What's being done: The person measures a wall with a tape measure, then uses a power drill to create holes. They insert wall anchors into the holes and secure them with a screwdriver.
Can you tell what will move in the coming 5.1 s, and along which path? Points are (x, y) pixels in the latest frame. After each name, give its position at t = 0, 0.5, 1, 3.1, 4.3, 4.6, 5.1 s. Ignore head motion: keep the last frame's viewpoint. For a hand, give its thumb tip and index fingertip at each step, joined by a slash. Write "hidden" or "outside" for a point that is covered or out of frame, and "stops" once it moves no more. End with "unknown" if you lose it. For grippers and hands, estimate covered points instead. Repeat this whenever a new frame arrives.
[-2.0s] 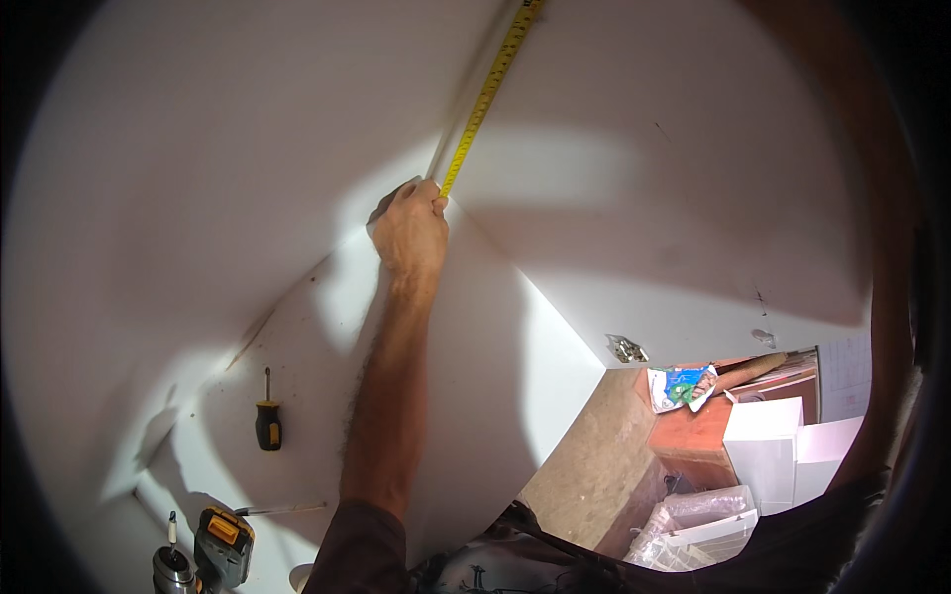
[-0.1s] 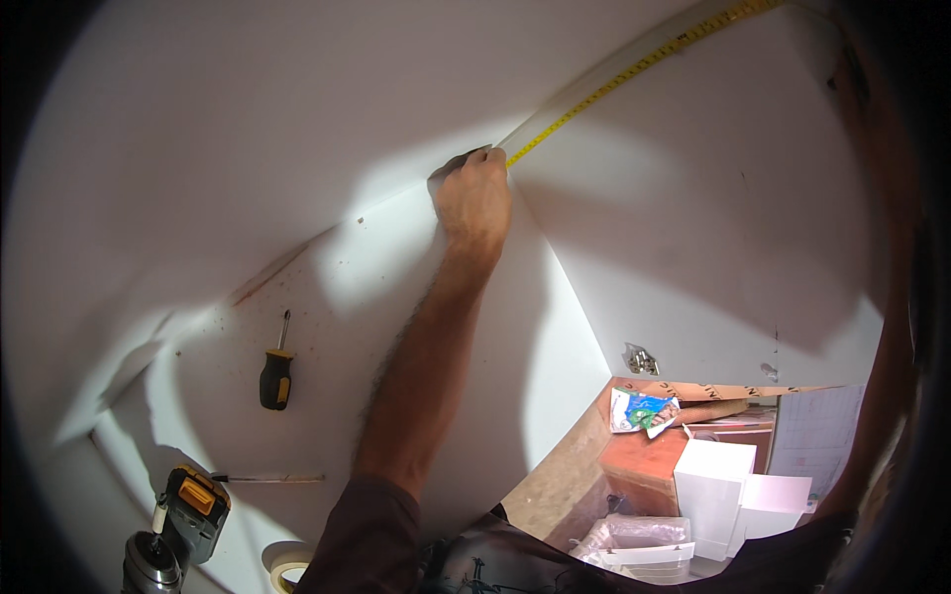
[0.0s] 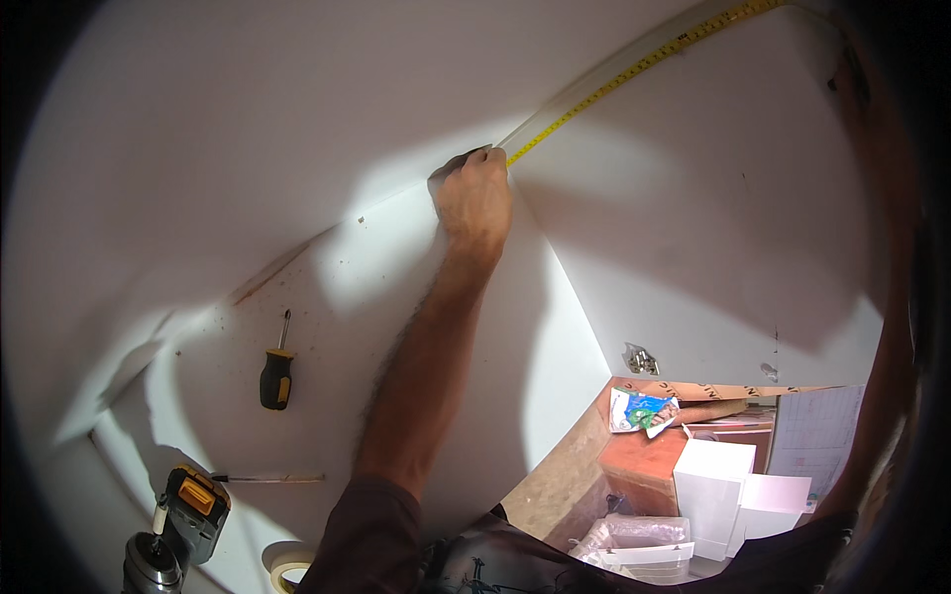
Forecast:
black and yellow tape measure: (850, 77) hidden hidden (565, 395) stops
left hand: (503, 173)/(498, 174) (505, 172)/(500, 175) (494, 169)/(498, 171) (605, 3)/outside (635, 11)/(632, 39) (673, 44)/(637, 59) (404, 299)/(377, 334)

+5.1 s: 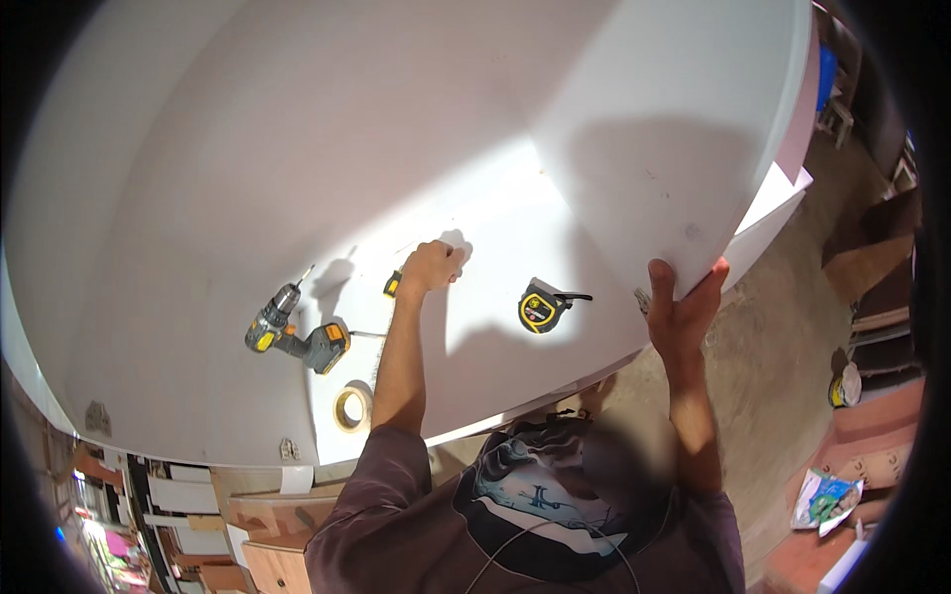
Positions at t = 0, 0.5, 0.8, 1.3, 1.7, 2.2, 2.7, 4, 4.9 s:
black and yellow cordless drill: (285, 333) (285, 333) (285, 333) (285, 333) (285, 333) (285, 333) (285, 333) (274, 317) (388, 148)
left hand: (460, 253)/(450, 275) (447, 273)/(431, 286) (440, 332)/(434, 335) (292, 475)/(299, 465) (294, 498)/(308, 488) (338, 399)/(344, 397) (280, 370)/(266, 375) (278, 337)/(272, 327) (401, 198)/(376, 184)
right hand: (653, 260)/(692, 248) (442, 533)/(434, 537) outside (416, 512)/(423, 512) (396, 477)/(399, 504) (488, 418)/(487, 424) (518, 389)/(513, 392) (532, 345)/(532, 324) (366, 154)/(391, 135)

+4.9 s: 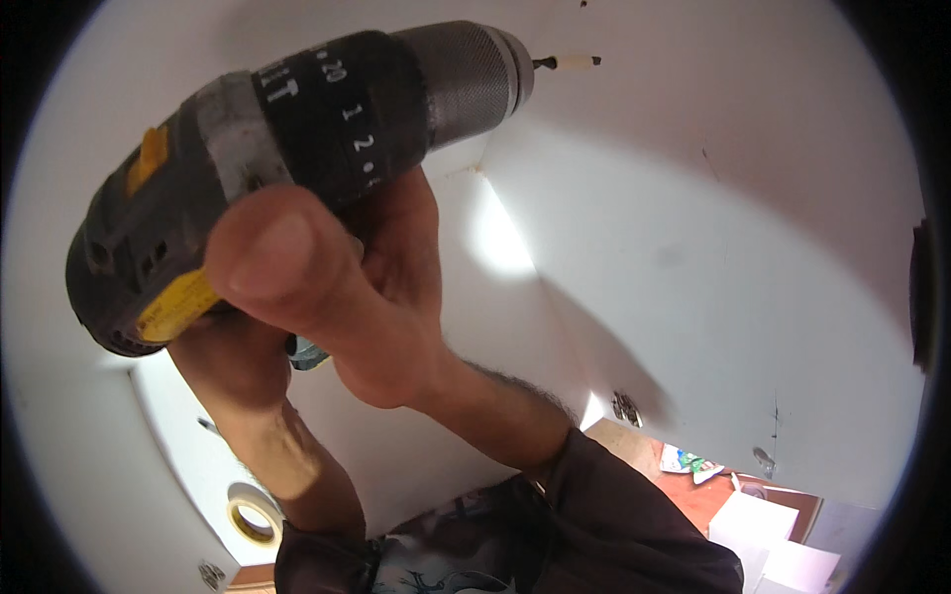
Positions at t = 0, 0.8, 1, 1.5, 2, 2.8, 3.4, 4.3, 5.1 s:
black and yellow cordless drill: (275, 163) (314, 95) (332, 97) (378, 105) (367, 99) (323, 47) (316, 27) outside outside
left hand: (289, 257)/(228, 212) (337, 198)/(261, 160) (362, 179)/(289, 132) (398, 178)/(343, 133) (392, 175)/(327, 127) (333, 137)/(279, 97) (327, 123)/(267, 69) (347, 96)/(260, 32) (348, 84)/(278, 17)
right hand: (227, 271)/(287, 122) (378, 78)/(352, 72) (402, 60)/(355, 61) (450, 82)/(397, 77) (448, 66)/(383, 63) (378, 4)/(339, 29) (328, 13)/(315, 15) outside/(320, 1) outside

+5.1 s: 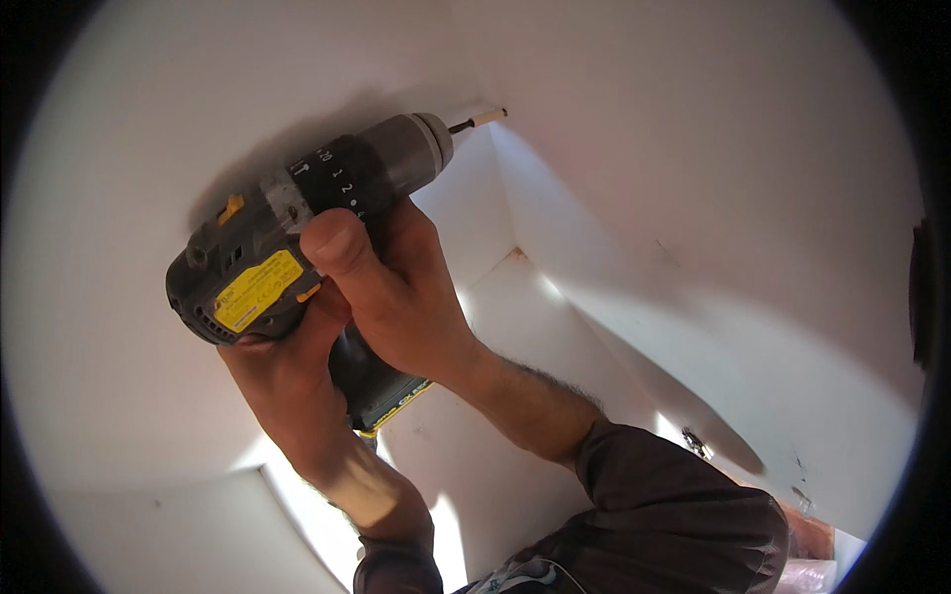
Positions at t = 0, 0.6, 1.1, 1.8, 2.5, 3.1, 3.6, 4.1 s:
black and yellow cordless drill: (294, 220) (283, 226) (292, 226) (297, 223) (304, 237) (325, 241) (337, 243) (347, 246)
left hand: (346, 279)/(280, 238) (340, 284)/(274, 242) (346, 285)/(276, 238) (351, 280)/(278, 235) (361, 286)/(300, 245) (378, 284)/(322, 243) (389, 285)/(333, 249) (398, 287)/(345, 255)
right hand: (296, 221)/(301, 210) (287, 230)/(290, 213) (304, 225)/(295, 210) (333, 222)/(303, 199) (336, 225)/(320, 200) (361, 227)/(341, 206) (371, 230)/(349, 212) (371, 237)/(358, 216)

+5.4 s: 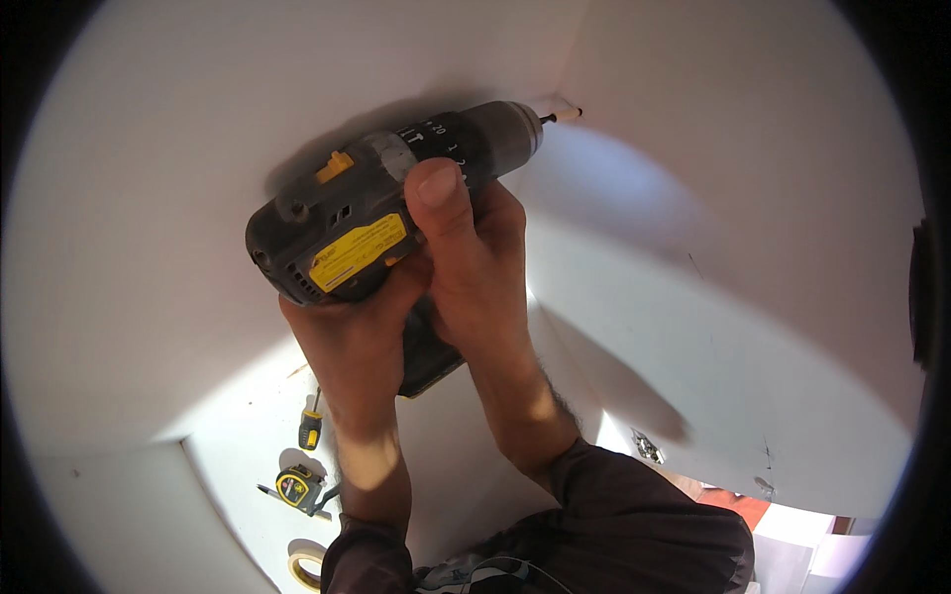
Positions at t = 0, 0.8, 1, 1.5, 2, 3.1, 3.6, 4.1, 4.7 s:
black and yellow cordless drill: (379, 195) (376, 190) (377, 190) (382, 187) (373, 191) (382, 183) (377, 185) (386, 200) (344, 240)
left hand: (422, 253)/(381, 212) (414, 253)/(369, 211) (416, 253)/(366, 211) (416, 255)/(372, 207) (408, 257)/(362, 211) (401, 254)/(355, 208) (412, 256)/(360, 208) (421, 258)/(379, 211) (399, 307)/(343, 248)
right hand: (410, 164)/(383, 169) (396, 167)/(379, 170) (395, 166)/(376, 175) (395, 169)/(380, 173) (387, 171)/(375, 175) (392, 166)/(380, 173) (397, 167)/(385, 171) (433, 171)/(404, 167) (472, 262)/(388, 199)

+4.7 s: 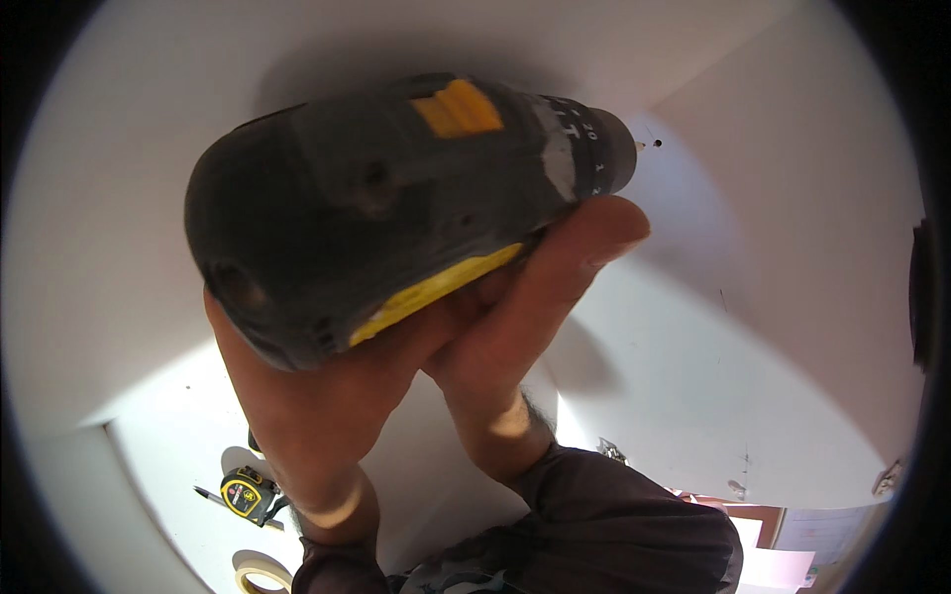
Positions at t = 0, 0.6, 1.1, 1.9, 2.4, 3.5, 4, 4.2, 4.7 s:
black and yellow cordless drill: (409, 200) (472, 191) (481, 185) (490, 171) (491, 169) (494, 172) (490, 178) (501, 173) (499, 179)
left hand: (456, 301)/(388, 211) (501, 273)/(439, 186) (509, 251)/(454, 182) (506, 242)/(455, 183) (501, 244)/(446, 182) (514, 241)/(469, 189) (509, 244)/(468, 190) (511, 247)/(470, 186) (514, 245)/(469, 194)
right hand: (595, 267)/(492, 165) (635, 218)/(523, 133) (597, 192)/(502, 151) (591, 178)/(502, 152) (597, 170)/(503, 144) (609, 176)/(512, 146) (604, 175)/(510, 150) (614, 174)/(518, 145) (605, 173)/(511, 152)

